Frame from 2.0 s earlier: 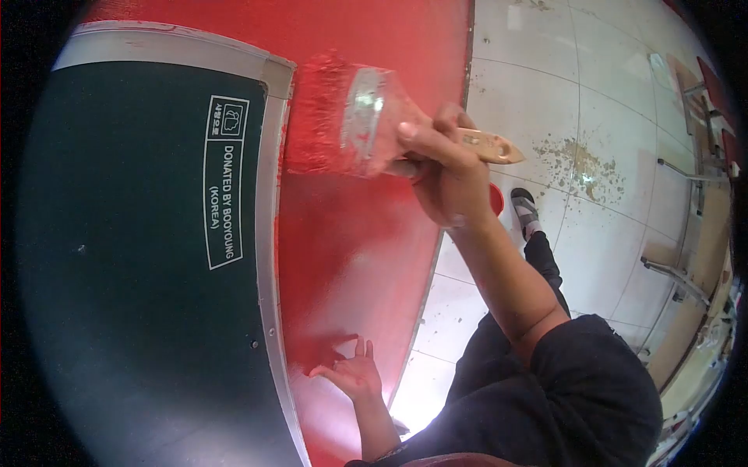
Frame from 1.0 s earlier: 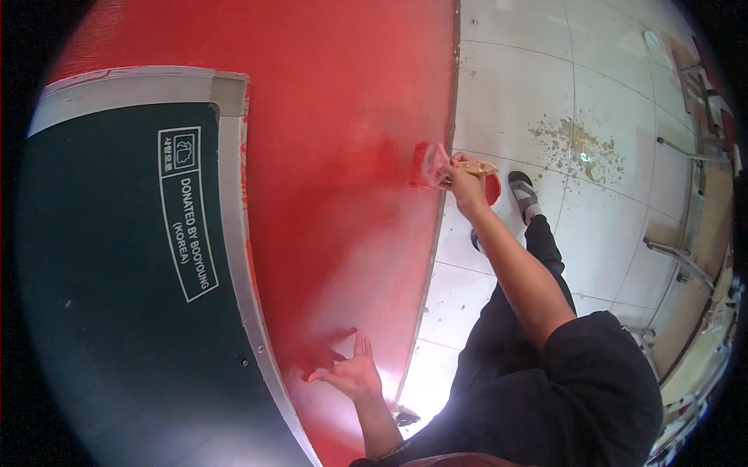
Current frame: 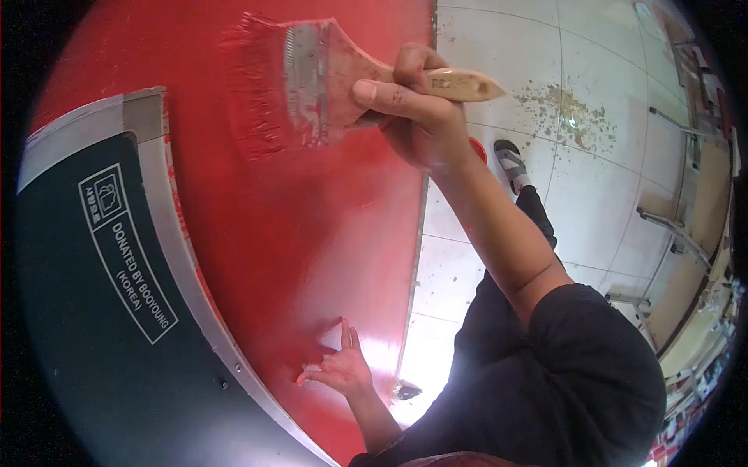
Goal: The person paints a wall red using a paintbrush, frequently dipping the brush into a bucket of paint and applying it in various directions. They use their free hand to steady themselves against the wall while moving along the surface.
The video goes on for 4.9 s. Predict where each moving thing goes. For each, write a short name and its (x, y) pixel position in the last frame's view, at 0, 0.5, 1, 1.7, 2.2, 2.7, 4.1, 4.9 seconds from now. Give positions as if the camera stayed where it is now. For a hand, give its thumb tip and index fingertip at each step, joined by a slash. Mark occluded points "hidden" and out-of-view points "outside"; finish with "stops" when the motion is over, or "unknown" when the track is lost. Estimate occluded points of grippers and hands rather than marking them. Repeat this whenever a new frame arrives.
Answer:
wide paintbrush with wooden handle: (339, 85) (389, 104) (428, 121) (478, 147) (422, 102) (448, 99) (430, 89) (447, 44)
left hand: (297, 384)/(302, 335) (298, 379)/(307, 344) (300, 375)/(312, 359) (351, 335)/(361, 319) (358, 259)/(324, 256) (364, 220)/(338, 237) unknown
right hand: (368, 89)/(414, 89) (384, 107)/(408, 108) (422, 117)/(427, 116) (477, 148)/(484, 147) (430, 108)/(452, 112) (446, 99)/(451, 98) (430, 95)/(437, 96) (446, 46)/(451, 46)

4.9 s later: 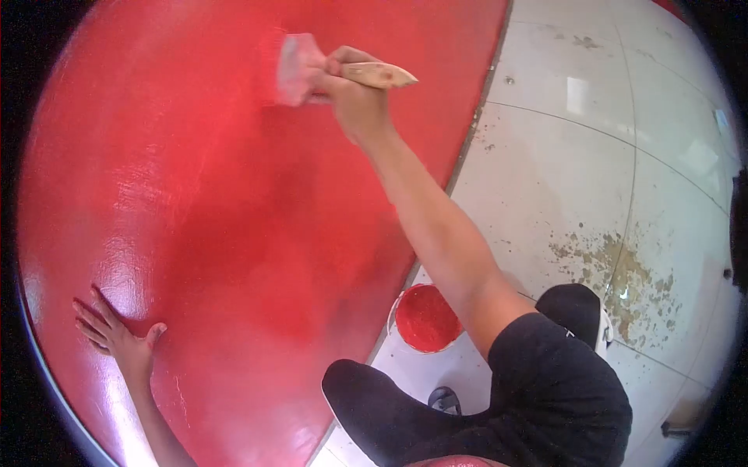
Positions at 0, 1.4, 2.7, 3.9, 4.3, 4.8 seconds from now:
wide paintbrush with wooden handle: (313, 70) (254, 193) (377, 203) (462, 234) (414, 317) (411, 337)
bucket of red paint: (428, 316) (428, 316) (428, 316) (428, 316) (425, 320) (415, 335)
right hand: (311, 74)/(330, 77) (247, 183)/(261, 186) (383, 201)/(395, 199) (467, 229)/(472, 220) (415, 315)/(414, 306) (411, 339)/(413, 336)

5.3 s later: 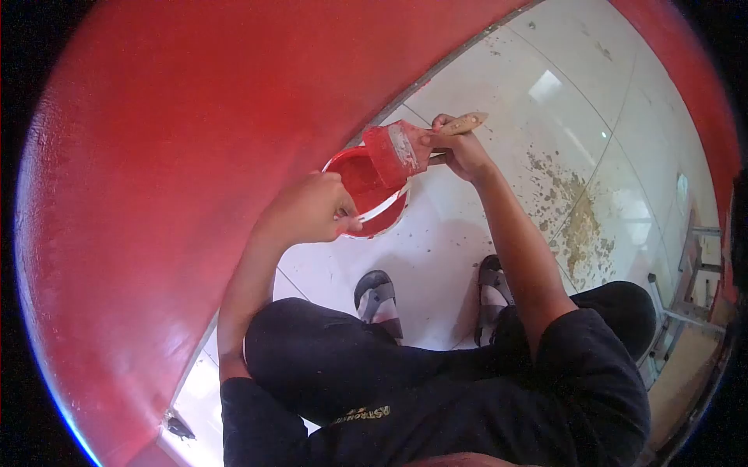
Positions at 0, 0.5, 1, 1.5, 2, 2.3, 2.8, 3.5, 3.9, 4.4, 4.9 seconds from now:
wide paintbrush with wooden handle: (414, 146) (365, 164) (360, 182) (391, 164) outside (398, 4) outside (426, 90) (447, 15) (423, 78) (433, 99)
left hand: (352, 225)/(350, 217) (336, 275)/(356, 237) (332, 280)/(356, 237) (248, 110)/(236, 72) (338, 167)/(320, 132) (275, 109)/(250, 61) unknown
right hand: (427, 140)/(438, 130) (370, 165)/(374, 160) (351, 173)/(366, 171) (407, 152)/(411, 148) outside/(448, 4) (405, 12)/(421, 20) outside/(458, 2) (424, 92)/(431, 93) (445, 24)/(457, 34) (422, 80)/(433, 80) (431, 102)/(441, 105)

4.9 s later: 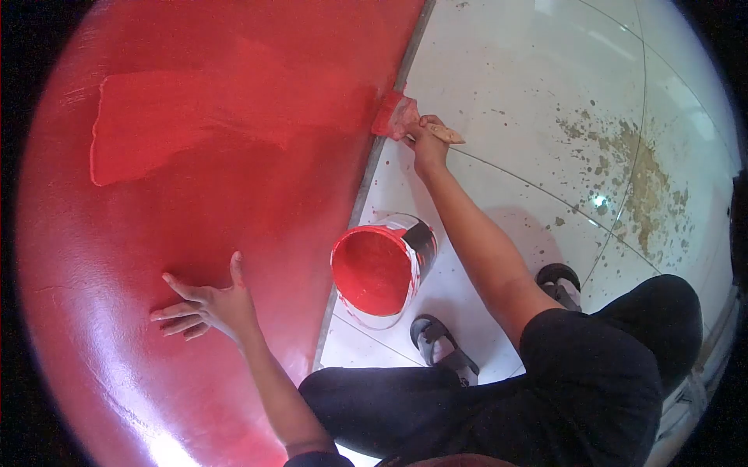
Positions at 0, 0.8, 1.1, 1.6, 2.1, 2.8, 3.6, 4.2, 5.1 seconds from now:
wide paintbrush with wooden handle: (407, 120) (395, 114) (409, 116) (387, 114) (302, 97) (236, 118) (235, 169) hidden hidden
left hand: (237, 254)/(163, 274) (238, 251)/(162, 273) (237, 251)/(162, 275) (238, 251)/(163, 276) (239, 261)/(162, 271) (232, 320)/(153, 320) (206, 330)/(145, 340) (210, 312)/(146, 327) (210, 303)/(146, 319)
right hand: (406, 126)/(420, 123) (397, 120)/(411, 119) (406, 125)/(417, 124) (391, 120)/(404, 115) (304, 95)/(325, 92) (240, 106)/(252, 92) (233, 161)/(253, 155) unknown

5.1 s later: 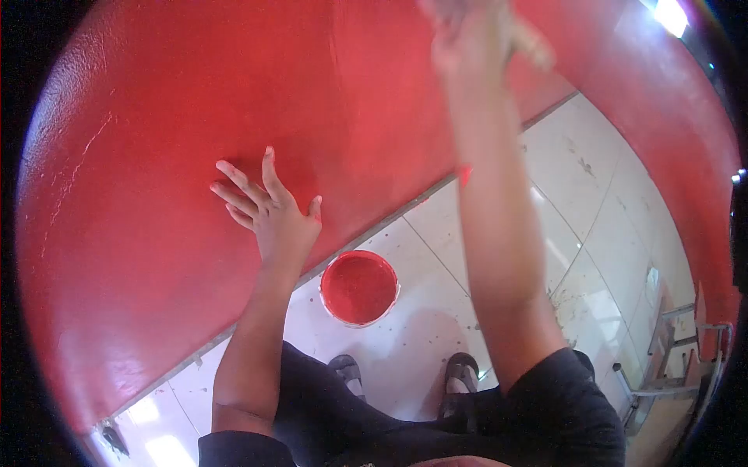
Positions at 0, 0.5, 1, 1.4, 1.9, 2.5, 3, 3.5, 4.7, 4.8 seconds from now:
wide paintbrush with wooden handle: (491, 16) (412, 138) (410, 201) (432, 237) (450, 240) (435, 253) (417, 260) (405, 246) (398, 222) (414, 219)
bucket of red paint: (359, 288) (359, 288) (359, 288) (359, 288) (361, 287) (323, 314) (309, 316) stops
left hand: (308, 200)/(267, 149) (315, 199)/(267, 146) (323, 266)/(283, 202) (350, 347)/(351, 296) (363, 336)/(361, 301) (323, 333)/(306, 314) (304, 357)/(288, 351) (299, 353)/(295, 334) (292, 341)/(288, 321) (290, 342)/(287, 322)
right hand: outside (433, 122)/(410, 131) (410, 205)/(422, 208) (434, 238)/(442, 238) (453, 242)/(460, 244) (444, 257)/(452, 250) (423, 263)/(429, 256) (407, 251)/(413, 248) (398, 224)/(404, 224) (413, 224)/(420, 224)

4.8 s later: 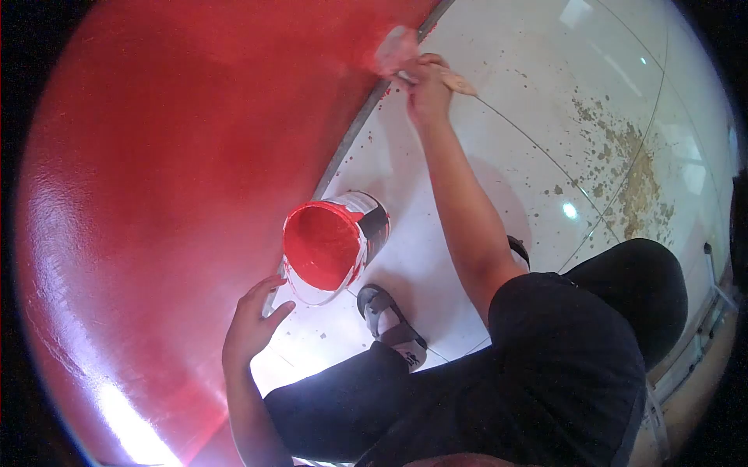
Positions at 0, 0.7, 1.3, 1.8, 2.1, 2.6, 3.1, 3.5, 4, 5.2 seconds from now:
wide paintbrush with wooden handle: (407, 56) (403, 77) (399, 78) (392, 78) (394, 70) (376, 78) (383, 89) (404, 104) (364, 58) (383, 109)
left hand: (293, 307)/(283, 280) (295, 310)/(286, 283) (286, 299)/(277, 274) (288, 301)/(280, 274) (288, 299)/(282, 271) (288, 298)/(280, 275) (288, 298)/(280, 269) (285, 300)/(277, 270) (277, 291)/(270, 267) (273, 296)/(266, 271)
right hand: (410, 64)/(420, 60) (405, 78)/(415, 73) (410, 88)/(425, 87) (393, 84)/(408, 79) (398, 77)/(414, 74) (377, 81)/(392, 79) (386, 98)/(400, 94) (406, 110)/(418, 105) (373, 74)/(394, 71) (386, 117)/(398, 115)

